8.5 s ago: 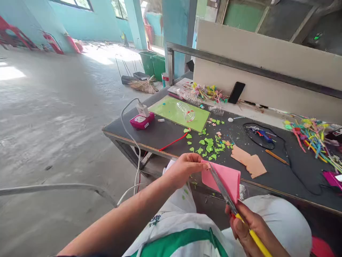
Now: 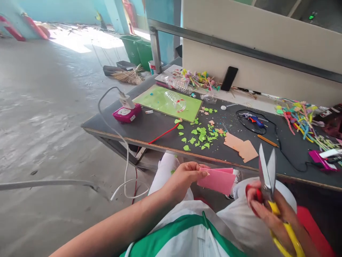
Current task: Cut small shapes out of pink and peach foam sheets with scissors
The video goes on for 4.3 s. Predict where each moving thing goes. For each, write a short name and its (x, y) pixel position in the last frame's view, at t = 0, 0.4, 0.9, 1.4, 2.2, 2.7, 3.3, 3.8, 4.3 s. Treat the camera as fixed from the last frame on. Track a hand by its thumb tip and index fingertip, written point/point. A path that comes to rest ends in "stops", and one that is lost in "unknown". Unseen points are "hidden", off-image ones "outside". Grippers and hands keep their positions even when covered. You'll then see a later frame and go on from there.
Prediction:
scissors with yellow and red handles: (270, 198) (229, 183) (223, 182) (220, 180) (223, 174) (241, 212) (232, 206) stops
folded pink sheet: (217, 180) (226, 201) (225, 212) (225, 213) (222, 204) (219, 167) (225, 170) (227, 177) (232, 184)
small peach star cutout: (205, 172) (208, 179) (212, 187) (215, 195) (213, 191) (206, 167) (210, 170) (211, 176) (212, 181)
left hand: (209, 173)/(204, 177) (225, 193)/(220, 195) (222, 196)/(217, 195) (219, 185)/(217, 195) (216, 190)/(212, 192) (206, 165)/(203, 169) (210, 169)/(207, 174) (212, 174)/(207, 179) (213, 179)/(208, 182)
right hand: (253, 200)/(251, 195) (224, 191)/(220, 174) (221, 193)/(216, 181) (217, 193)/(213, 183) (222, 181)/(216, 171) (245, 224)/(234, 225) (232, 212)/(221, 211) unknown

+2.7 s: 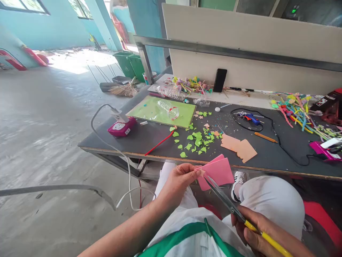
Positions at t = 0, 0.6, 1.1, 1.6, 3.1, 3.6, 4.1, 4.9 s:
scissors with yellow and red handles: (242, 218) (233, 211) (233, 210) (233, 209) (223, 168) (223, 152) (221, 149) (235, 129)
folded pink sheet: (216, 172) (221, 174) (225, 181) (230, 189) (225, 145) (227, 131) (227, 133) (213, 131)
small peach star cutout: (202, 173) (206, 176) (208, 183) (209, 187) (211, 144) (214, 128) (214, 128) (204, 87)
left hand: (202, 171)/(199, 175) (206, 175)/(204, 180) (208, 180)/(204, 186) (210, 185)/(206, 188) (214, 143)/(209, 148) (217, 127)/(211, 133) (215, 126)/(211, 131) (202, 85)/(202, 85)
right hand: (246, 231)/(236, 232) (233, 219)/(223, 218) unknown

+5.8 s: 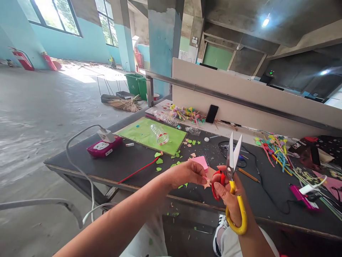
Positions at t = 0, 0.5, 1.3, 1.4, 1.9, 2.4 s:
scissors with yellow and red handles: (231, 178) (221, 180) (232, 178) (232, 178) (226, 179) (223, 181)
left hand: (210, 184)/(207, 184) (210, 191)/(205, 190) (213, 187)/(213, 185) (212, 186)/(213, 183) (206, 180)/(206, 185) (206, 185)/(206, 186)
right hand: (216, 182)/(220, 170) (207, 186)/(212, 174) (217, 178)/(223, 172) (216, 178)/(223, 172) (211, 179)/(217, 175) (209, 181)/(215, 176)

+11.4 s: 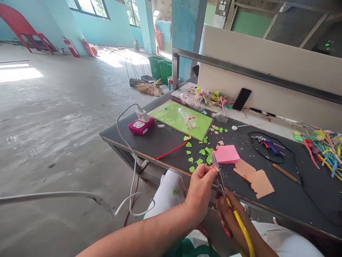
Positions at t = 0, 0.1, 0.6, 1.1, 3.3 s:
scissors with yellow and red handles: hidden (225, 196) (251, 179) (252, 182) (228, 204)
small peach star cutout: (216, 168) (216, 168) (225, 177) (237, 192) (211, 168)
left hand: (216, 168)/(215, 177) (216, 168)/(215, 176) (226, 177)/(222, 182) (239, 193)/(232, 196) (211, 170)/(203, 170)

